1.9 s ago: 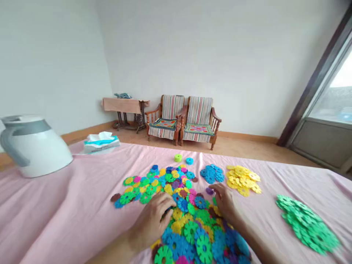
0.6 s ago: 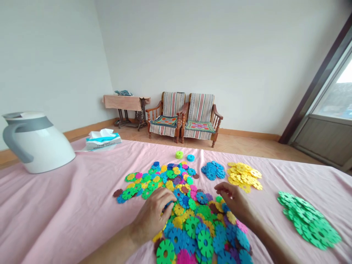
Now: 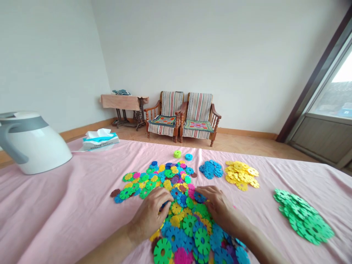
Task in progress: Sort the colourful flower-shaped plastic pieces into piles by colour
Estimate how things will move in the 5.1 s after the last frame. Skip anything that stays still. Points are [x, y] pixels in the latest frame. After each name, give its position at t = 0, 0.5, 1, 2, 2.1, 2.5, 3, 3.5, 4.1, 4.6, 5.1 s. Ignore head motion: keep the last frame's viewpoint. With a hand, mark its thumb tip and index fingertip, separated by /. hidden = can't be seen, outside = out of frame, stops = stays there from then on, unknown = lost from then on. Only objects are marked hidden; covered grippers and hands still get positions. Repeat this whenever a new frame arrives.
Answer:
blue flower-shaped piece: [200, 197] [214, 187] [217, 174] hidden hidden hidden hidden hidden hidden hidden hidden
blue flower-shaped piece: hidden hidden [229, 231] [226, 233] [226, 233] [215, 209] [208, 207] [216, 180] hidden hidden hidden
blue flower-shaped piece: hidden hidden hidden hidden hidden hidden [220, 224] [220, 224] [220, 224] [218, 216] [216, 173]
right hand: [207, 202]/[193, 191] [215, 183]/[214, 189] [220, 182]/[220, 180] [236, 245]/[225, 227] [235, 239]/[224, 224] [226, 213]/[223, 211] [213, 206]/[212, 202] [218, 178]/[219, 179] [223, 213]/[220, 208] [223, 211]/[221, 211] [220, 172]/[221, 174]

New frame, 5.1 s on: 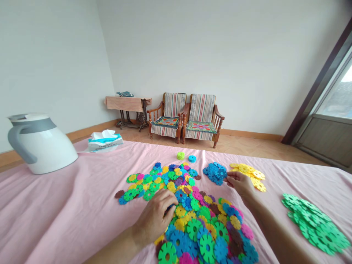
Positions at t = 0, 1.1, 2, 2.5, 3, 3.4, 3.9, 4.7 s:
bunch of mixed-colour flower pieces: [153, 182] [150, 185] [157, 185] [165, 190] [174, 180] [174, 192] [169, 196] [169, 193]
left hand: [173, 206]/[179, 208] [165, 193]/[163, 182] [164, 172]/[163, 168] [174, 179]/[178, 180] [189, 167]/[185, 165] [192, 174]/[190, 183] [177, 181]/[180, 180] outside/[213, 242]
right hand: [225, 175]/[227, 176] [227, 192]/[226, 192] [227, 193]/[224, 191] [226, 193]/[224, 191] [226, 193]/[224, 191] [226, 193]/[224, 192] [227, 193]/[224, 192] [232, 241]/[219, 224]

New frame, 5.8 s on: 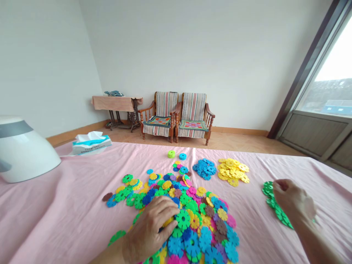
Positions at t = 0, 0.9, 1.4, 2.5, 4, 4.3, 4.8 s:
blue flower-shaped piece: hidden hidden hidden [182, 224] [187, 209] [208, 175] [206, 174]
left hand: [176, 222]/[182, 215] [169, 209]/[176, 209] stops
right hand: [274, 184]/[274, 186] [183, 234]/[176, 220] [186, 226]/[185, 230] unknown

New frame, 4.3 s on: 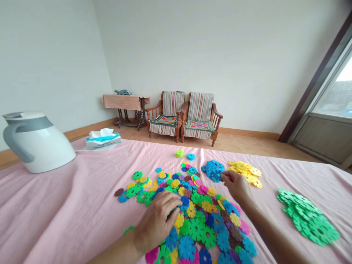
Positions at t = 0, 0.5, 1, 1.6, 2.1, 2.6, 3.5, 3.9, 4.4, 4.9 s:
blue flower-shaped piece: [218, 224] [218, 224] [219, 223] [221, 177] [219, 173] hidden hidden hidden hidden hidden
blue flower-shaped piece: hidden hidden hidden hidden hidden hidden [185, 205] [188, 205] [209, 182] [219, 172]
left hand: [179, 208]/[185, 208] [179, 208]/[186, 208] [179, 209]/[185, 208] [179, 209]/[186, 208] [179, 208]/[186, 208] [175, 204]/[184, 207] [176, 206]/[185, 209] [171, 201]/[180, 203] stops
right hand: [222, 175]/[221, 179] [224, 177]/[222, 178] [230, 233]/[222, 220] [224, 179]/[224, 182] [227, 174]/[221, 170] [221, 220]/[219, 217] [192, 213]/[185, 210] [192, 212]/[188, 203] [211, 182]/[208, 181] [221, 167]/[224, 166]

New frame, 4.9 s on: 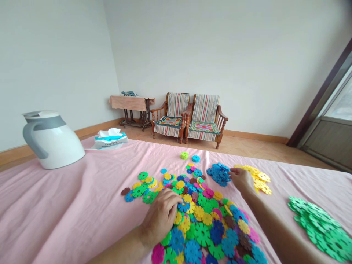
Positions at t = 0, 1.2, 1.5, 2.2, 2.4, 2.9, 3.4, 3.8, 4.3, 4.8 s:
blue flower-shaped piece: [184, 207] [211, 181] [224, 173] hidden hidden hidden hidden hidden hidden hidden
blue flower-shaped piece: [177, 240] [177, 240] [177, 240] [177, 243] [178, 243] [211, 187] [225, 175] hidden hidden hidden
blue flower-shaped piece: [193, 252] [193, 252] [193, 252] [193, 252] [193, 252] [193, 252] [193, 252] [193, 252] [193, 254] [217, 191]
left hand: [177, 202]/[186, 205] [172, 197]/[181, 195] [172, 196]/[180, 195] stops
right hand: [228, 170]/[230, 169] [213, 181]/[211, 179] [227, 166]/[230, 164] [172, 252]/[169, 243] [177, 241]/[173, 236] [217, 188]/[214, 189] [230, 174]/[229, 173] [205, 221]/[199, 222] outside/[192, 246] [220, 189]/[222, 194]

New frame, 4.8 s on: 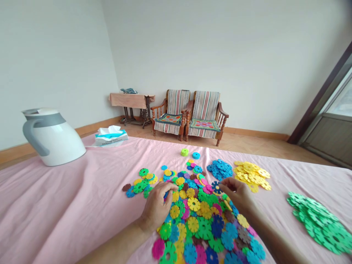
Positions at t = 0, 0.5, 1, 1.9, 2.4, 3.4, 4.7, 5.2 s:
blue flower-shaped piece: [217, 187] [225, 172] hidden hidden hidden hidden hidden hidden
yellow flower-shaped piece: [194, 204] [194, 204] [194, 204] [258, 177] [256, 175] hidden hidden hidden
right hand: [219, 185]/[221, 190] [227, 169]/[228, 170] [197, 211]/[191, 203] [261, 180]/[262, 178] [240, 184]/[236, 183] [215, 204]/[209, 203] [234, 216]/[228, 221] [212, 214]/[198, 207]

